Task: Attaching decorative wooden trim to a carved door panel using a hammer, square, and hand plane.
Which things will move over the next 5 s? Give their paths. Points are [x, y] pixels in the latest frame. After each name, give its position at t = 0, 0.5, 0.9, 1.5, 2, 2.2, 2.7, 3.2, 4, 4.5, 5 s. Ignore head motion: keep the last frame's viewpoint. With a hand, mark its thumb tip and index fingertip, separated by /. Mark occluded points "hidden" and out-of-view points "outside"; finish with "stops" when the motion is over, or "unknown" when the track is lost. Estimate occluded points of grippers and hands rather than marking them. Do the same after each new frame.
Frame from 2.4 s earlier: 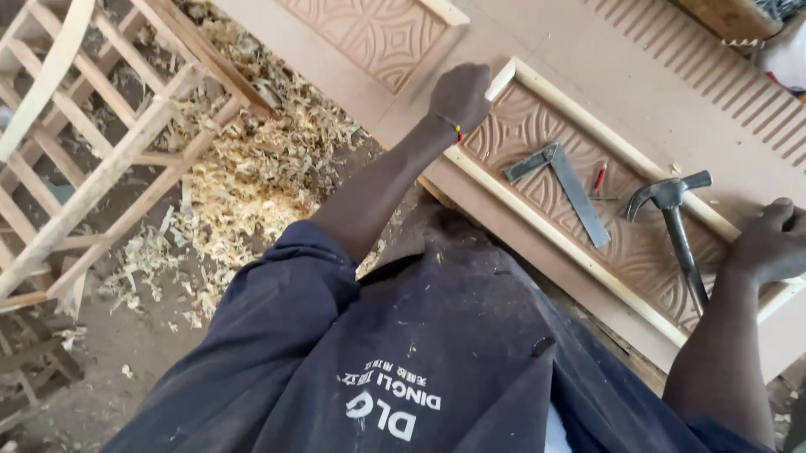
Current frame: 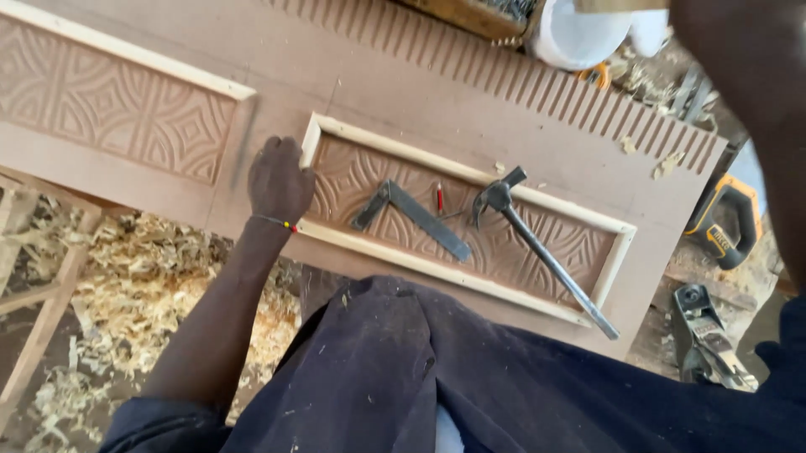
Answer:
short mitred wooden trim piece: [309, 148] [304, 148] [289, 143] [437, 103] [419, 124] [414, 130] [411, 141] [388, 114] [340, 65] [331, 85] [337, 98]
flat wooden glue spreader stick: hidden outside [682, 59] [587, 164] [553, 163] [546, 164] [531, 186] [497, 220] [481, 250] [507, 244] [493, 242]
left hand: [307, 170]/[298, 158] [295, 171]/[293, 163] [288, 168]/[283, 160] [428, 91]/[435, 91] [411, 108]/[418, 110] [409, 115]/[416, 119] [399, 121]/[405, 130] [370, 105]/[373, 114] [320, 57]/[329, 61] [309, 74]/[298, 72] [309, 78]/[304, 80]

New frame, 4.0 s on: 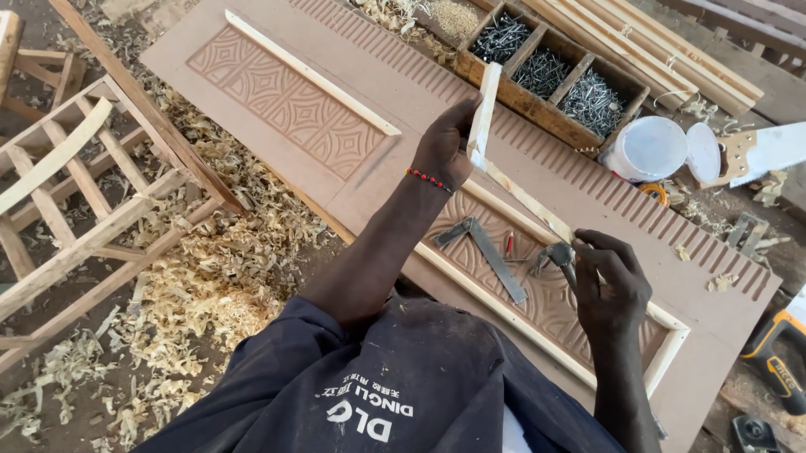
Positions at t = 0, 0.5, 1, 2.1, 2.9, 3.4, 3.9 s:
short mitred wooden trim piece: [484, 113] [479, 116] [479, 126] [502, 142] [520, 173] [520, 175] [459, 158]
flat wooden glue spreader stick: [560, 226] [584, 218] [571, 225] [612, 205] [656, 217] [659, 209] [736, 200]
left hand: [477, 101]/[481, 106] [475, 99]/[466, 100] [473, 103]/[467, 106] [506, 135]/[508, 117] [523, 174]/[533, 153] [522, 177]/[533, 158] [460, 164]/[463, 147]
right hand: [583, 245]/[574, 248] [599, 233]/[591, 240] [590, 245]/[584, 245] [624, 239]/[625, 233] [665, 240]/[658, 238] [669, 228]/[659, 231] [760, 240]/[744, 213]

